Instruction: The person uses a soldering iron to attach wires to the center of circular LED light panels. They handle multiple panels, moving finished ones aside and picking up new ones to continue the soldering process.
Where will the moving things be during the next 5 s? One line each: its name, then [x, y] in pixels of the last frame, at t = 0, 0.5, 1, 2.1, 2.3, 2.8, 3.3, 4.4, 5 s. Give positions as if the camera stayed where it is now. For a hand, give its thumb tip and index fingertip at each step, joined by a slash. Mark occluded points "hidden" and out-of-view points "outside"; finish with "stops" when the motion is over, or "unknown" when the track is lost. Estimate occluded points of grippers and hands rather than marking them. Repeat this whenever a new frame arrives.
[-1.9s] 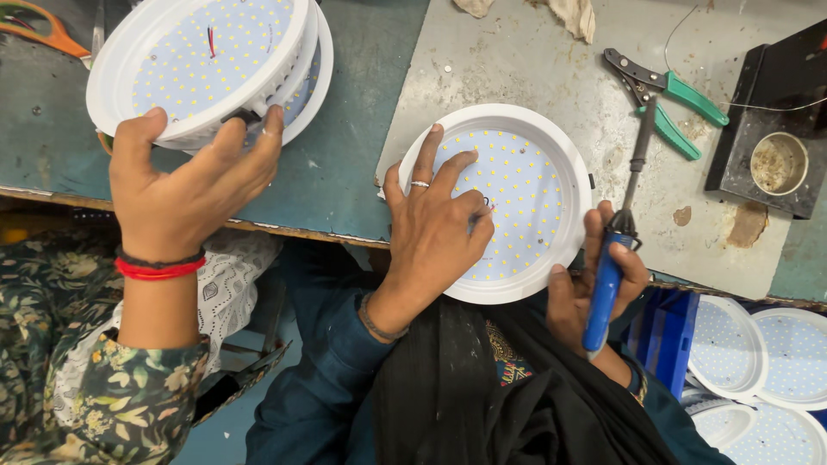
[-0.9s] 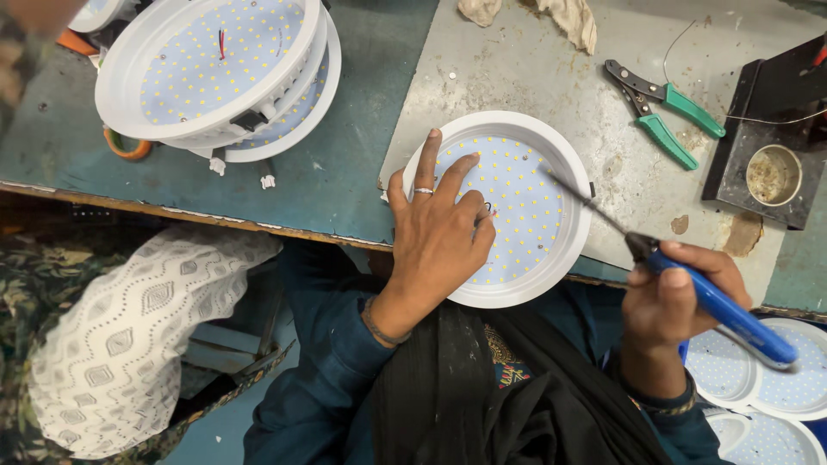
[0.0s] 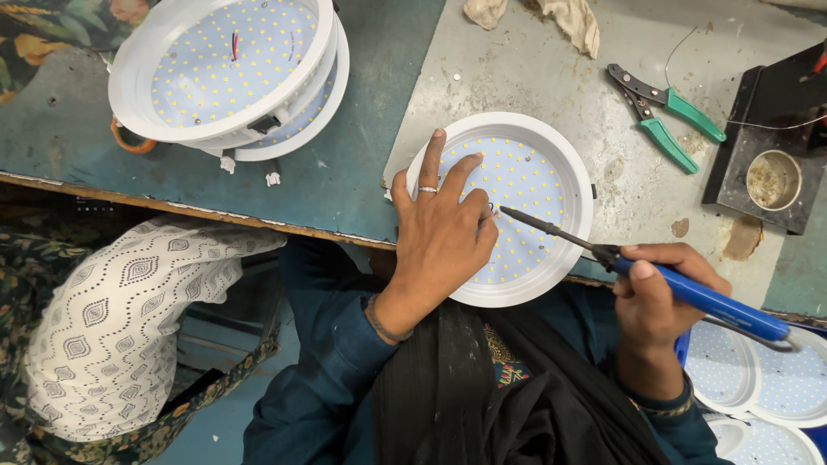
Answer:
blue soldering iron: [633, 267] [627, 263] [619, 264] [688, 218] [710, 213] [699, 205] [692, 199] [677, 194] [661, 194]
round white LED panel: [499, 209] [499, 209] [499, 209] [499, 217] [505, 215] outside outside outside outside
left hand: [487, 219]/[478, 215] [486, 218]/[479, 214] [486, 217]/[477, 215] [428, 169]/[410, 129] [433, 174]/[419, 163] outside outside outside outside
right hand: [645, 262]/[633, 257] [639, 256]/[627, 252] [627, 255]/[619, 254] [696, 237]/[699, 212] [709, 244]/[718, 211] [700, 226]/[710, 194] [686, 226]/[695, 194] [674, 227]/[680, 201] [666, 222]/[667, 209]

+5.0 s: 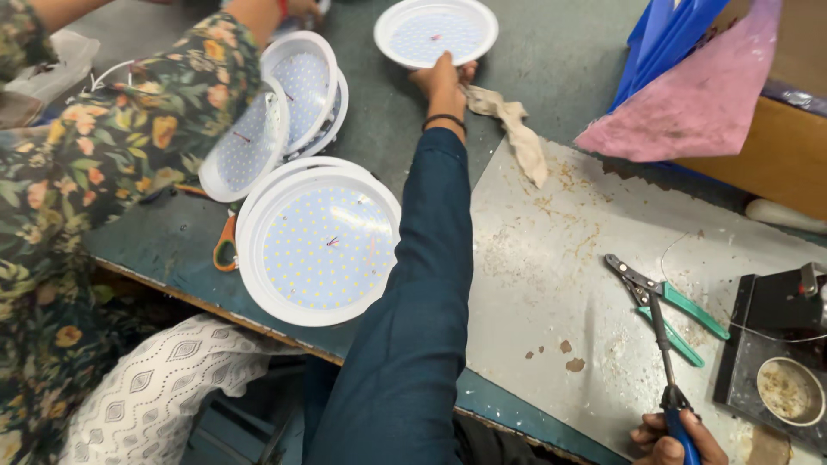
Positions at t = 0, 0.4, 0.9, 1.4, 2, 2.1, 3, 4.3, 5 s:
blue soldering iron: [672, 398] [678, 394] [714, 409] [699, 436] [695, 461] [673, 460] [679, 393] [680, 378] outside
round white LED panel: [435, 32] [395, 23] [395, 23] hidden hidden hidden hidden hidden hidden
round white LED panel: [326, 245] [326, 245] [326, 245] [326, 245] [465, 344] [500, 372] [552, 378] stops
beige cloth rag: [514, 130] [474, 94] [607, 186] [574, 274] stops
left hand: [448, 51]/[432, 51] [500, 78]/[492, 65] [659, 223]/[631, 215] [352, 330]/[315, 291] [486, 447]/[484, 421] outside/[523, 452] [539, 373]/[541, 377] [546, 383]/[540, 383] [540, 387]/[540, 384]
right hand: [680, 429]/[684, 416] [681, 425]/[685, 409] [707, 444]/[719, 415] outside/[710, 435] outside/[701, 458] outside/[675, 445] [630, 413]/[669, 377] [630, 421]/[673, 373] outside

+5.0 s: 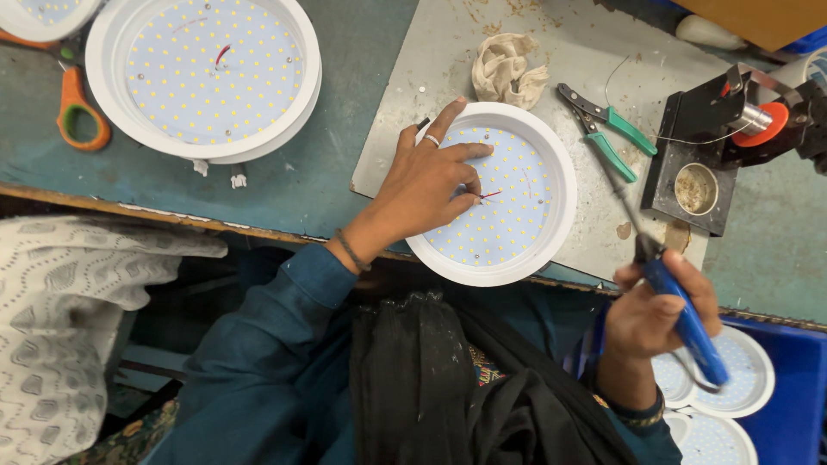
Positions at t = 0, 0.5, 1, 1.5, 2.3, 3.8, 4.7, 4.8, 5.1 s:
blue soldering iron: [655, 265] [602, 266] [587, 266] [601, 266] [602, 265] [557, 187] stops
round white LED panel: [488, 194] [488, 194] [488, 194] [488, 194] [488, 194] [467, 196] stops
left hand: [472, 203]/[472, 200] [464, 202]/[467, 205] [464, 202]/[466, 207] [464, 202]/[467, 206] [463, 199]/[466, 205] [441, 183]/[459, 171] [459, 210]/[454, 206] [459, 213]/[459, 207] [461, 215]/[471, 206]
right hand: [669, 298]/[693, 263] [606, 259]/[598, 249] [586, 256]/[582, 248] [608, 258]/[597, 253] [610, 258]/[599, 250] [524, 235]/[549, 194] stops

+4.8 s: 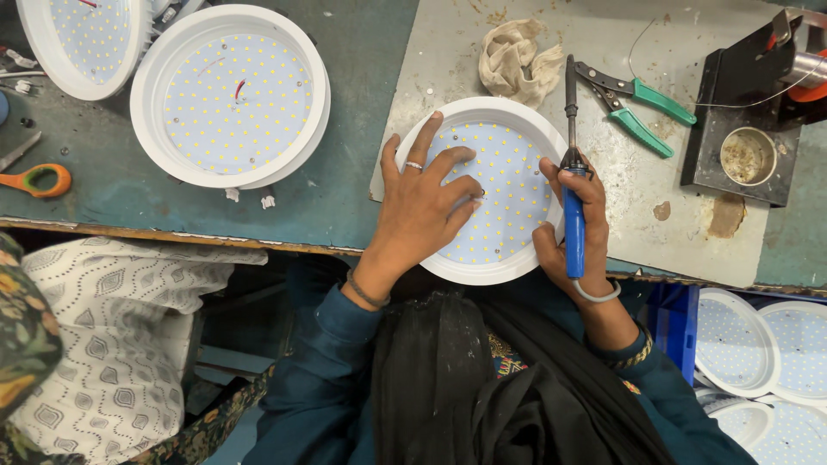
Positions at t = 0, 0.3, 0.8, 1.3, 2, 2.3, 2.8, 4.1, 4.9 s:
blue soldering iron: [572, 174] [573, 173] [576, 173] [582, 182] outside [803, 224] [806, 215] [633, 224] [636, 228]
left hand: [475, 206]/[474, 200] [477, 207]/[486, 198] [479, 203]/[476, 193] [480, 211]/[472, 205] [491, 205]/[483, 203] [495, 207]/[485, 203] [495, 201]/[487, 198] [487, 198]/[482, 196] [485, 198]/[481, 198]
right hand: [547, 226]/[561, 176] [548, 225]/[562, 176] [551, 226]/[564, 174] [552, 226]/[575, 180] outside [814, 208]/[805, 202] [816, 201]/[805, 195] [630, 214]/[625, 205] [633, 220]/[632, 211]

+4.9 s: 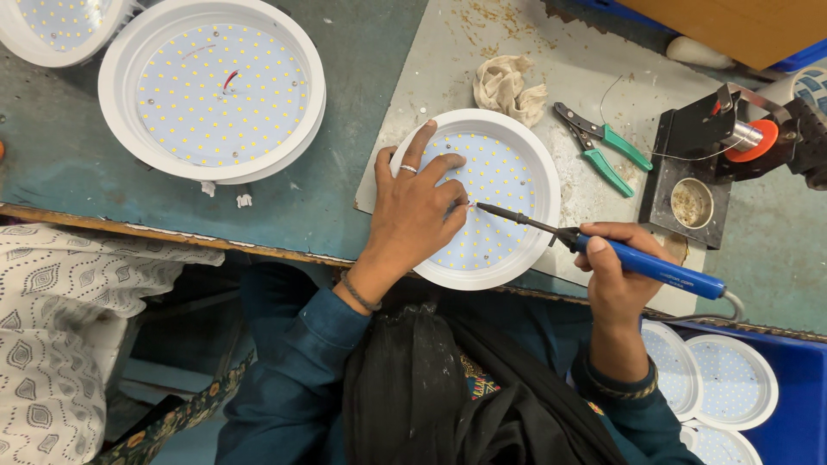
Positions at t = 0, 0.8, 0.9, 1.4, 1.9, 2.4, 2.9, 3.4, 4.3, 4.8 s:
blue soldering iron: [597, 245] [611, 249] [611, 249] [638, 242] [665, 252] [686, 281] [698, 313] [706, 311] [682, 336] [665, 312]
round white LED panel: [474, 199] [474, 199] [474, 199] [452, 196] [468, 30] outside stops
stack of round white LED panels: [213, 89] [213, 89] [213, 89] [213, 89] [213, 89] [213, 89] [213, 89] [213, 89] [213, 89] outside
beige cloth rag: [509, 89] [509, 89] [509, 89] [509, 89] [500, 23] outside outside stops
thin silver solder wire: [653, 154] [653, 154] [653, 154] [653, 154] [653, 154] [655, 144] [657, 132] [637, 189] [658, 194] [658, 194]
left hand: [461, 208]/[457, 207] [465, 210]/[462, 209] [464, 208]/[459, 208] [445, 287]/[445, 240] [439, 143]/[446, 109] [512, 22]/outside [640, 141]/[620, 129] [575, 197]/[568, 214] [499, 165]/[503, 138] outside
right hand: [595, 238]/[593, 230] [613, 242]/[610, 234] [612, 240]/[609, 233] [652, 244]/[645, 235] [677, 264]/[677, 245] [692, 296]/[690, 277] [705, 324]/[704, 303] [700, 340]/[711, 311] [703, 348]/[700, 329] [682, 332]/[676, 305]

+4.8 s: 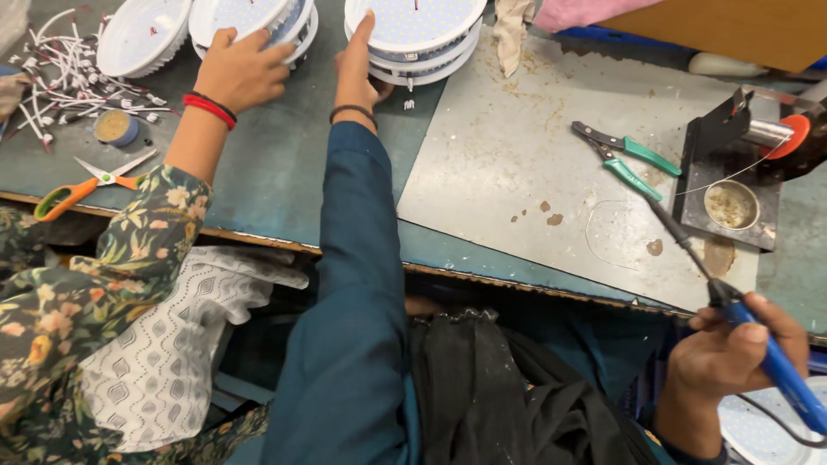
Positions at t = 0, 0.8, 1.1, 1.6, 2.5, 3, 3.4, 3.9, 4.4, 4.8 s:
blue soldering iron: [737, 314] [698, 265] [670, 258] [659, 247] [672, 285] [646, 209] [635, 233] [630, 239] stops
stack of round white LED panels: [415, 23] [452, 128] [535, 194] [559, 197] [548, 203] stops
left hand: [364, 6]/[376, 29] [414, 177]/[382, 160] [481, 240]/[439, 202] [510, 245]/[506, 214] [547, 212]/[540, 196] [536, 206]/[531, 204] [537, 202]/[532, 200] [532, 204]/[549, 200] [543, 214]/[539, 213] [538, 215]/[532, 217]
right hand: [756, 331]/[752, 308] [700, 295]/[708, 264] [664, 294]/[682, 258] [634, 285]/[660, 252] [650, 325]/[680, 298] [619, 232]/[635, 200] [601, 270]/[623, 247] [595, 270]/[615, 252] [594, 275]/[615, 256] [593, 277]/[613, 259]

